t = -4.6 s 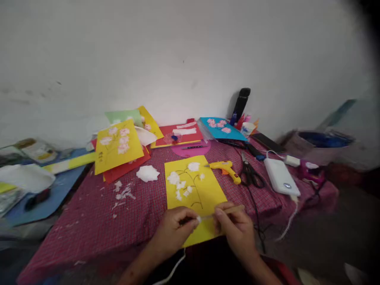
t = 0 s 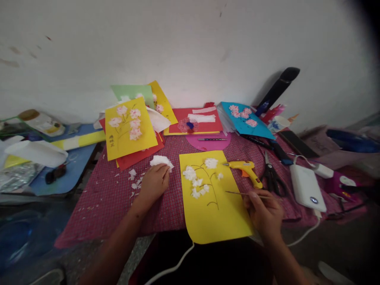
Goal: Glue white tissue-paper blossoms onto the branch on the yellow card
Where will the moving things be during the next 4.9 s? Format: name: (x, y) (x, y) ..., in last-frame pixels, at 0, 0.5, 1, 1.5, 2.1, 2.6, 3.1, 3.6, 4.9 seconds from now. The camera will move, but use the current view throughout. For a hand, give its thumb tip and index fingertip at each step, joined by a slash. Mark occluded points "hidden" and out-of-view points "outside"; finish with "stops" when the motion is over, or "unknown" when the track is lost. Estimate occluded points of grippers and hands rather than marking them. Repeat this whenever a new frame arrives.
thin wooden-handled craft tool: (249, 195) (256, 192) (250, 206) (236, 218) (247, 213) (246, 213) (233, 217) (227, 218) (234, 217)
small white tissue-paper piece: hidden (168, 168) (188, 188) (188, 196) (177, 182) (161, 170) (187, 194) (197, 203) (207, 222)
small white tissue-paper piece: hidden hidden (177, 178) (177, 178) (178, 177) (158, 163) hidden hidden hidden
left hand: (169, 172)/(172, 169) (165, 169)/(168, 167) (188, 186)/(189, 186) (186, 193)/(188, 192) (178, 179)/(179, 179) (163, 169)/(165, 170) (185, 191)/(186, 191) (198, 199)/(199, 199) (205, 225)/(213, 215)
right hand: (251, 193)/(251, 194) (255, 193)/(254, 188) (251, 210)/(246, 200) (233, 220)/(227, 210) (247, 214)/(243, 206) (246, 214)/(242, 207) (234, 220)/(230, 211) (224, 221)/(220, 213) (231, 216)/(228, 213)

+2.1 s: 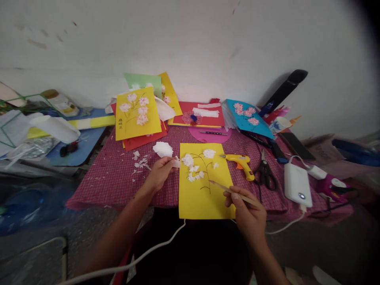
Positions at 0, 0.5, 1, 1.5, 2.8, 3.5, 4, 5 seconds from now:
thin wooden-handled craft tool: (235, 194) (233, 195) (221, 194) (215, 196) (222, 197) (224, 204) (225, 199) (233, 198)
small white tissue-paper piece: (175, 164) (163, 151) (183, 174) (191, 182) (198, 199) (201, 203) (204, 202) (203, 196)
small white tissue-paper piece: (176, 159) (160, 145) hidden hidden hidden hidden hidden hidden
left hand: (177, 161)/(178, 162) (164, 151)/(166, 153) (181, 171)/(183, 172) (192, 178)/(193, 180) (196, 201)/(204, 194) (199, 208)/(208, 200) (201, 207)/(211, 202) (201, 199)/(208, 193)
right hand: (233, 195)/(231, 189) (233, 195)/(231, 189) (221, 197)/(218, 190) (213, 198)/(210, 191) (220, 195)/(217, 194) (217, 204)/(216, 203) (220, 199)/(218, 199) (229, 195)/(228, 197)

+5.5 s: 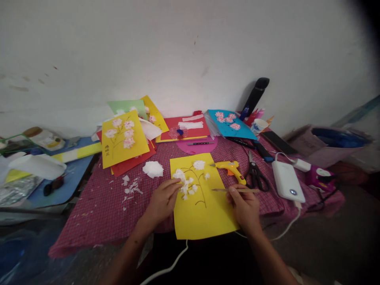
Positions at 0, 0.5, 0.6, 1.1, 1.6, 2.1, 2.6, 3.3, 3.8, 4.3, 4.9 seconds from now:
thin wooden-handled craft tool: (236, 190) (234, 191) (234, 190) (233, 191) (233, 191) (233, 190) (231, 201) (216, 199) (221, 200) (221, 202) (221, 211)
small white tissue-paper piece: hidden hidden hidden hidden hidden (155, 167) (187, 189) (192, 194) (196, 201) (197, 205) (199, 217)
left hand: (177, 191)/(183, 187) (157, 177)/(159, 172) (157, 174)/(159, 170) (157, 174)/(159, 171) (157, 170)/(158, 172) (153, 165)/(155, 168) (185, 183)/(185, 188) (187, 189)/(191, 187) (195, 202)/(196, 194) (196, 207)/(203, 203) (198, 214)/(206, 206)
right hand: (231, 189)/(231, 189) (229, 189)/(230, 190) (229, 189)/(229, 190) (229, 190)/(229, 190) (228, 190)/(228, 190) (228, 190)/(228, 191) (226, 201)/(223, 197) (211, 197)/(209, 198) (215, 199)/(214, 198) (215, 202)/(213, 203) (215, 214)/(213, 213)

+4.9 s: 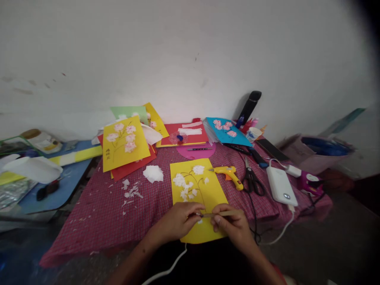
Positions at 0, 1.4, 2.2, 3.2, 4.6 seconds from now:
thin wooden-handled craft tool: (221, 214) (218, 200) (219, 200) (225, 196) hidden
small white tissue-paper piece: (200, 219) (201, 203) (200, 204) (182, 186) hidden
left hand: (199, 217)/(206, 209) (198, 206)/(206, 201) (198, 206)/(204, 202) (180, 189)/(184, 186) (188, 184)/(188, 185)
right hand: (215, 216)/(213, 216) (213, 201)/(213, 210) (215, 200)/(214, 206) (223, 195)/(223, 195) unknown

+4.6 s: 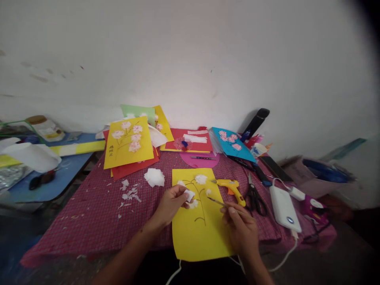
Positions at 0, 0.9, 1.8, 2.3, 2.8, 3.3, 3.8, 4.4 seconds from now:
thin wooden-handled craft tool: hidden (212, 209) (219, 211) (220, 213) (217, 219) (218, 216) (221, 218) (223, 220)
small white tissue-paper piece: (189, 196) (192, 199) (196, 207) (197, 212) (196, 215) (197, 215) (200, 219) (202, 224)
left hand: (191, 194)/(190, 194) (192, 199)/(196, 196) (196, 208)/(201, 202) (197, 212)/(204, 206) (197, 210)/(204, 206) (197, 213)/(205, 208) (199, 219)/(206, 216) (199, 223)/(208, 221)

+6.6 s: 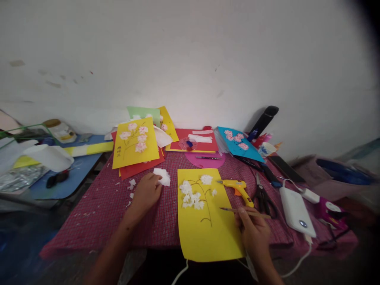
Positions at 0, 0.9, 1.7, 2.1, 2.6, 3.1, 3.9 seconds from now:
thin wooden-handled craft tool: (243, 212) (245, 209) (225, 216) (229, 214) (228, 214) (228, 216) (227, 212)
small white tissue-paper piece: hidden (177, 185) (200, 201) (201, 206) stops
left hand: (161, 184)/(164, 181) (176, 187)/(176, 189) (200, 206)/(201, 206) (201, 211)/(205, 209) (201, 211)/(205, 212) (203, 209)/(204, 212) (204, 212)/(204, 214)
right hand: (240, 209)/(239, 211) (246, 210)/(244, 207) (221, 214)/(217, 211) (224, 211)/(221, 211) (224, 213)/(221, 211) (224, 214)/(221, 212) (223, 211)/(221, 209)

